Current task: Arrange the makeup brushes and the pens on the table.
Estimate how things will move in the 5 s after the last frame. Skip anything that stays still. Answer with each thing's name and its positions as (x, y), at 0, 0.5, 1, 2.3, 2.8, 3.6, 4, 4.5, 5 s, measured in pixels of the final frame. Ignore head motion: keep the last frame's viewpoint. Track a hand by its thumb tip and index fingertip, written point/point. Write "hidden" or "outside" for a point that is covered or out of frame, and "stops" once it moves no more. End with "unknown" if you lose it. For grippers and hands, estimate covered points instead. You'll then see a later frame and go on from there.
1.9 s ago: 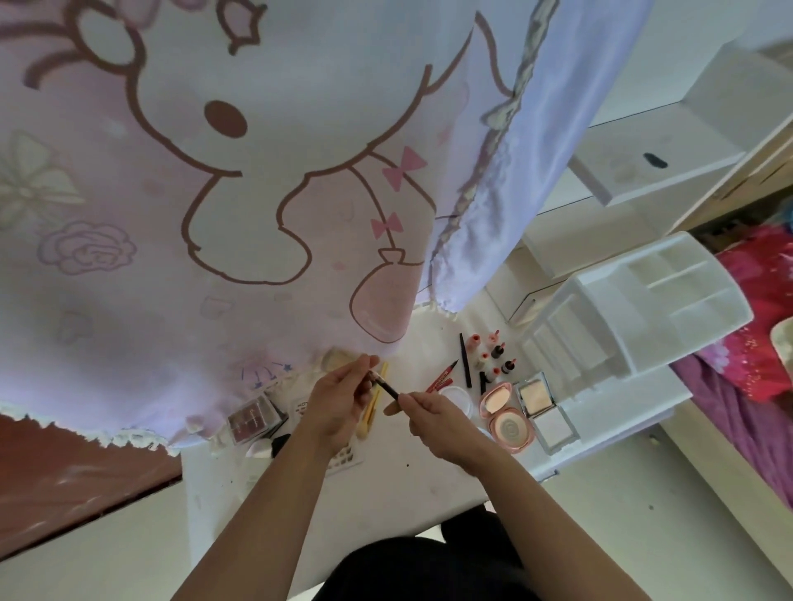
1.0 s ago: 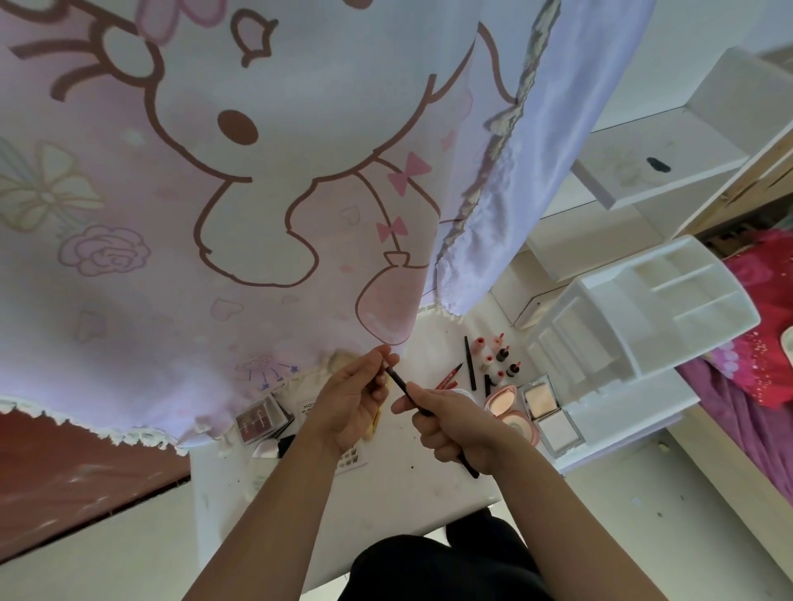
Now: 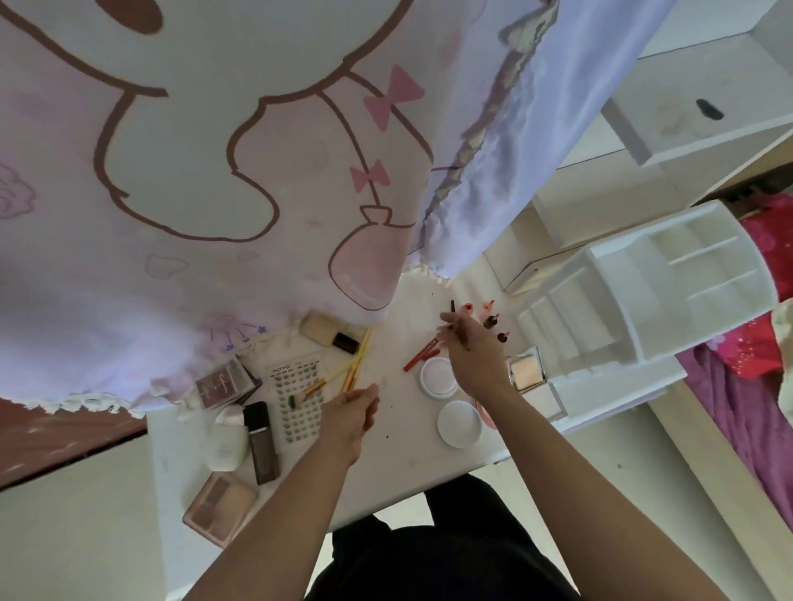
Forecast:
long black makeup pencil: (457, 327) (402, 360) (402, 373) (404, 383) stops
yellow brush with dark bristles: (320, 383) (320, 383) (320, 383) (408, 364) (396, 399) (392, 436) stops
yellow brush with tan bristles: (357, 359) (357, 359) (357, 359) (357, 359) (340, 371) (368, 410) (415, 418) (388, 415) (406, 413)
thin yellow brush: (348, 375) (348, 375) (348, 375) (348, 375) (348, 375) (348, 375) (374, 373) (356, 420) (367, 426)
left hand: (380, 389)/(371, 394) (371, 393)/(370, 394) (370, 384)/(375, 398) (354, 376)/(341, 365) (340, 390)/(332, 379) (357, 402)/(354, 390) (365, 393)/(360, 389) (362, 448)/(358, 443) (367, 443)/(363, 432)
right hand: (447, 330)/(440, 317) (407, 390)/(399, 382) (408, 409)/(409, 407) (423, 383)/(427, 383) (398, 423)/(405, 424) (391, 424)/(390, 415) (416, 448)/(423, 444) (395, 441)/(402, 437) (409, 436)/(416, 432)

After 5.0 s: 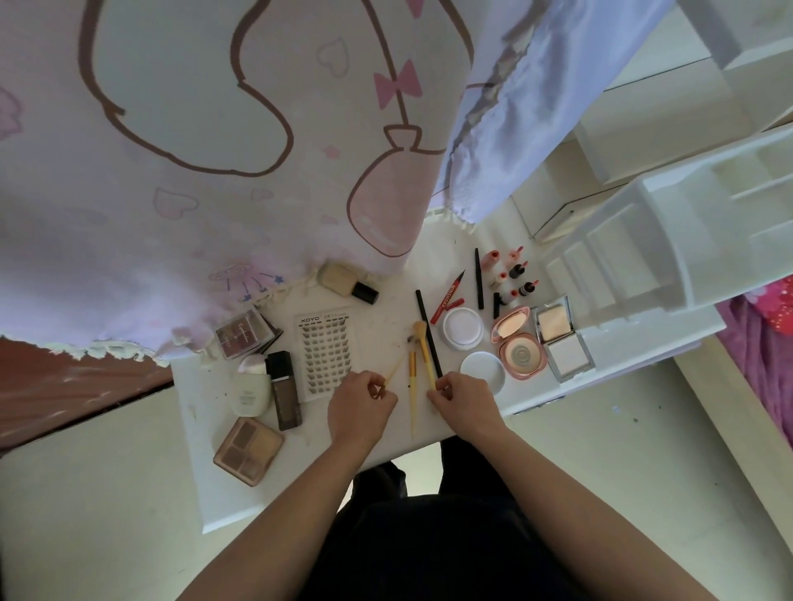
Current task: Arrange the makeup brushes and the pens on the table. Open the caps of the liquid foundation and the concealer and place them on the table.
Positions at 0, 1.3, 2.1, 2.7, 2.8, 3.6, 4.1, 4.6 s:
yellow brush with tan bristles: (429, 364) (428, 368) (431, 392) stops
beige cosmetic bottle: (338, 279) (338, 279) (340, 283) (320, 323) (311, 331) (326, 341) (394, 310) (385, 307)
round black cap: (365, 292) (365, 292) (363, 298) (352, 319) (343, 327) (362, 342) (443, 304) (432, 302)
left hand: (389, 393)/(385, 383) (386, 364)/(381, 370) (328, 378)/(319, 351) (289, 288)/(297, 325) (275, 288)/(299, 326) (286, 296)/(316, 329) (360, 264)/(385, 294) (350, 260)/(379, 300)
right hand: (432, 386)/(438, 383) (432, 382)/(444, 383) (361, 303)/(370, 294) (357, 286)/(338, 305) (356, 300)/(339, 290) (357, 310)/(364, 331) (441, 264)/(437, 288) (436, 279)/(433, 274)

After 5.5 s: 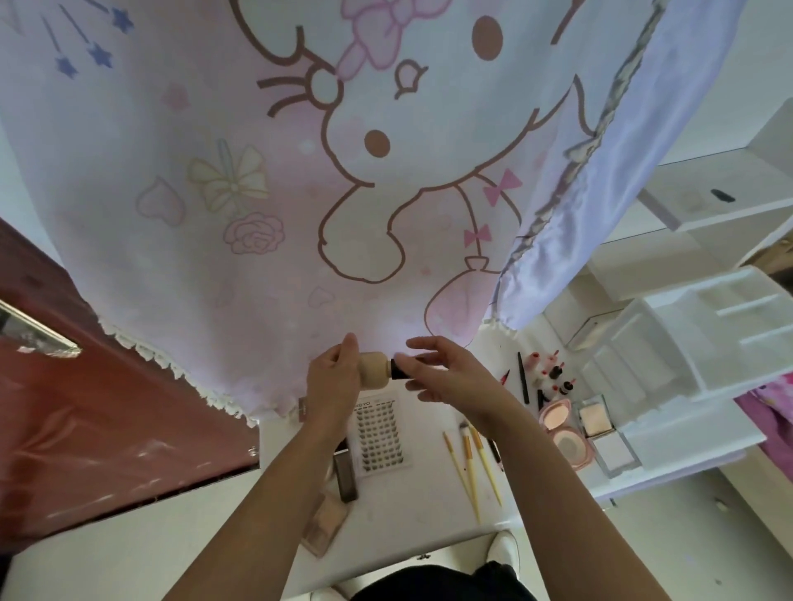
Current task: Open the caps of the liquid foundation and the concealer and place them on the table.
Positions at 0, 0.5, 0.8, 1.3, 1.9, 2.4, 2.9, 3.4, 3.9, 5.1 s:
beige cosmetic bottle: (370, 369) (358, 375) (367, 382) (376, 385) (391, 370) stops
round black cap: (400, 369) (455, 353) (446, 376) (429, 382) (424, 386) stops
brown rectangular foundation bottle: (346, 476) (346, 476) (346, 476) (346, 476) (346, 476) (346, 476) (346, 476) (347, 467) (355, 448) (289, 449)
square black cap: (337, 439) (337, 439) (337, 439) (337, 439) (337, 439) (337, 439) (337, 439) (337, 440) (347, 412) (507, 367)
left hand: (349, 333)/(361, 364) (338, 344)/(361, 367) (366, 380)/(376, 385) (391, 394)/(381, 380) (400, 375)/(392, 364) (361, 404)/(353, 388) (324, 494)/(321, 484) (301, 494)/(302, 483) (355, 423)/(352, 407) (267, 415)/(273, 440)
right hand: (400, 356)/(403, 350) (447, 359)/(448, 344) (439, 385)/(439, 368) (423, 390)/(429, 379) (419, 391)/(425, 385) (424, 396)/(431, 378) (374, 463)/(386, 452) (347, 486)/(358, 482) (367, 462)/(362, 449) (518, 347)/(511, 367)

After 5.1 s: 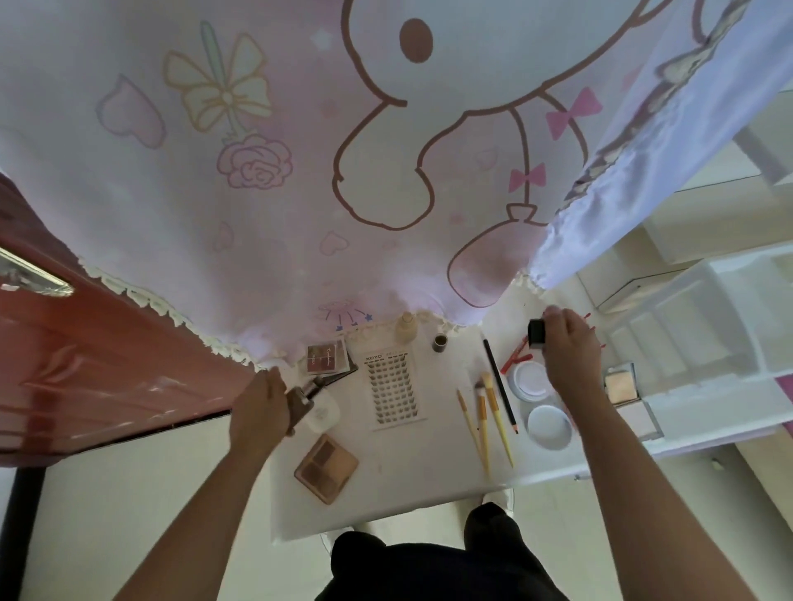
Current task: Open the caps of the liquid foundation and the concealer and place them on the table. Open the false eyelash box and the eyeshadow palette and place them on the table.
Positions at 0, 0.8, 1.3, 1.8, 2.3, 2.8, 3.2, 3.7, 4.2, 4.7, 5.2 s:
brown rectangular foundation bottle: (297, 404) (431, 361) (412, 351) stops
square black cap: (538, 332) (491, 377) (460, 354) (452, 356) stops
clear false eyelash box: (393, 388) (393, 388) (393, 388) (393, 388) (378, 387) (375, 394) (368, 385) (351, 384) (346, 378) (345, 391) (347, 385)
left hand: (273, 368)/(280, 394) (445, 372)/(434, 357) (423, 358)/(413, 342) (381, 367)/(379, 350) (316, 450)/(322, 421) (302, 455)/(310, 413) (319, 390)/(320, 384) (332, 367)/(344, 351) (336, 371)/(335, 354) (318, 357)/(318, 348) (332, 356)/(334, 325)
right hand: (553, 312)/(543, 333) (485, 383)/(492, 362) (458, 363)/(460, 339) (449, 370)/(466, 340) (380, 414)/(416, 385) (370, 421)/(407, 403) (409, 389)/(392, 397) (383, 386)/(365, 408) (380, 385)/(362, 378) (397, 380)/(379, 399) (350, 441)/(375, 373)

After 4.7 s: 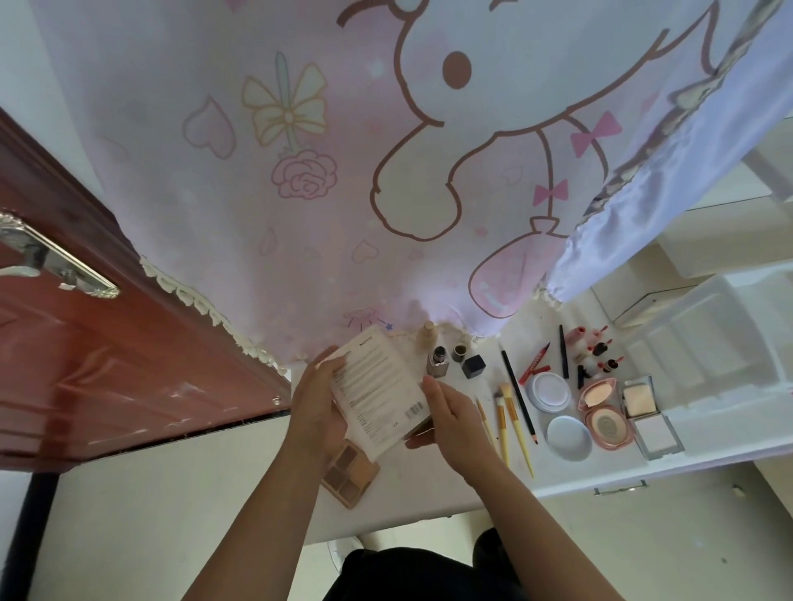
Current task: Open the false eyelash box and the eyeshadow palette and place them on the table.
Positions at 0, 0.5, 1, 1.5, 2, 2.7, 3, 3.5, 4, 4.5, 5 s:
clear false eyelash box: (378, 390) (382, 382) (388, 382) (392, 383) (408, 366) (420, 407) (435, 405) (439, 375) (410, 385) (306, 353) (341, 359)
small clear pink eyeshadow palette: (341, 366) (341, 366) (341, 366) (341, 366) (341, 366) (341, 366) (341, 366) (357, 381) (347, 411) (345, 413) (373, 437)
dark nine-pan eyeshadow palette: hidden hidden hidden hidden hidden hidden hidden hidden (346, 373) (346, 377) (374, 397)
left hand: (351, 358)/(350, 351) (370, 353)/(367, 328) (383, 357)/(385, 342) (391, 356)/(384, 345) (325, 346)/(362, 347) (309, 371)/(351, 386) (325, 401)/(317, 385) (356, 403)/(365, 367) (359, 424)/(360, 388) (274, 356)/(278, 347) (314, 347)/(320, 342)
right hand: (426, 382)/(409, 400) (384, 436)/(404, 376) (394, 433)/(395, 385) (393, 378)/(378, 355) (439, 347)/(419, 364) (455, 399)/(438, 417) (465, 411)/(447, 419) (441, 408)/(436, 402) (407, 419)/(405, 413) (338, 402)/(353, 367) (362, 436)/(375, 395)

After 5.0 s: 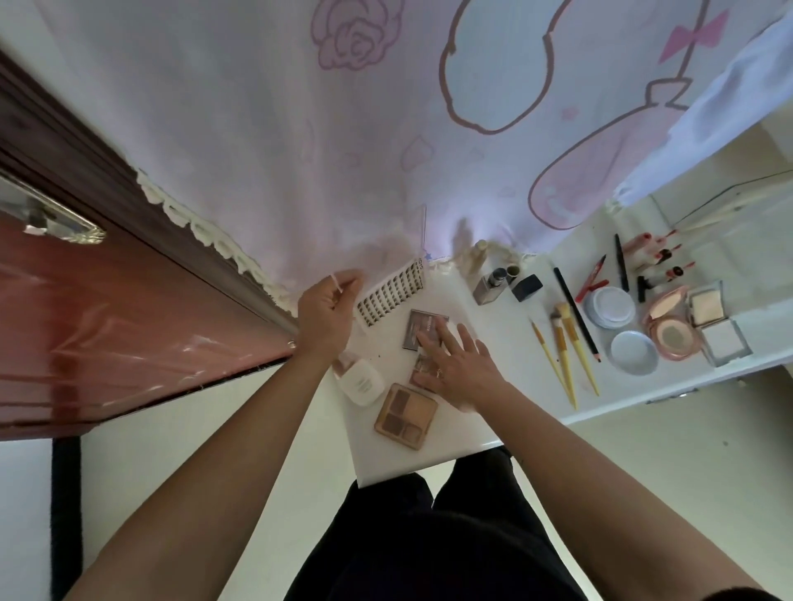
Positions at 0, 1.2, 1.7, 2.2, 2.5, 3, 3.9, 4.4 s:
small clear pink eyeshadow palette: (428, 373) (435, 361) (459, 359) (470, 382) (537, 422) (602, 492) (542, 460) (529, 432)
left hand: (358, 282)/(363, 275) (346, 336)/(330, 334) (388, 363)/(387, 357) (451, 366)/(456, 362) (513, 392)/(501, 391) (548, 446)/(561, 439) (506, 414)/(515, 404) (508, 409)/(491, 385)
right hand: (417, 373)/(423, 329) (420, 368)/(430, 340) (467, 351)/(464, 347) (465, 402)/(472, 340) (517, 446)/(503, 363) (565, 514)/(529, 421) (529, 482)/(514, 402) (528, 442)/(508, 398)

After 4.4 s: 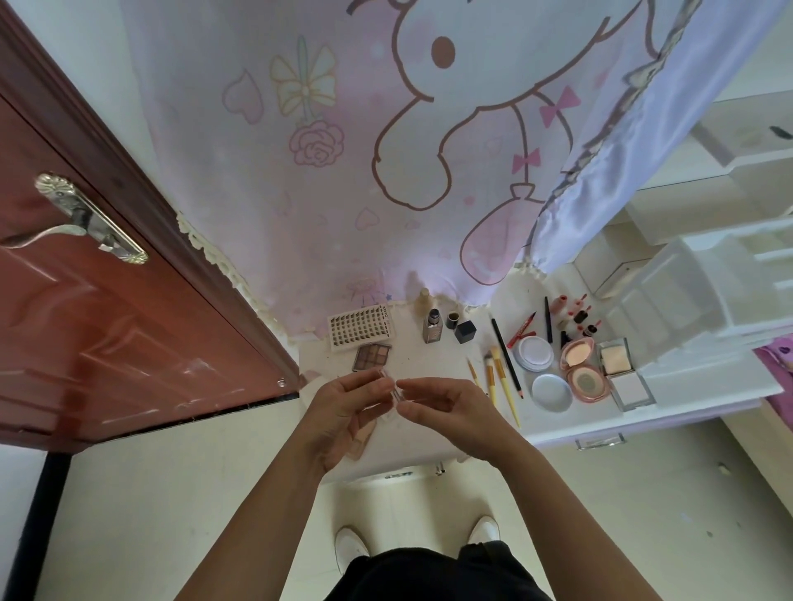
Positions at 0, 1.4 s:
left hand: (392, 386)/(393, 378) (402, 410)/(398, 378)
right hand: (401, 409)/(399, 383) (406, 422)/(403, 402)

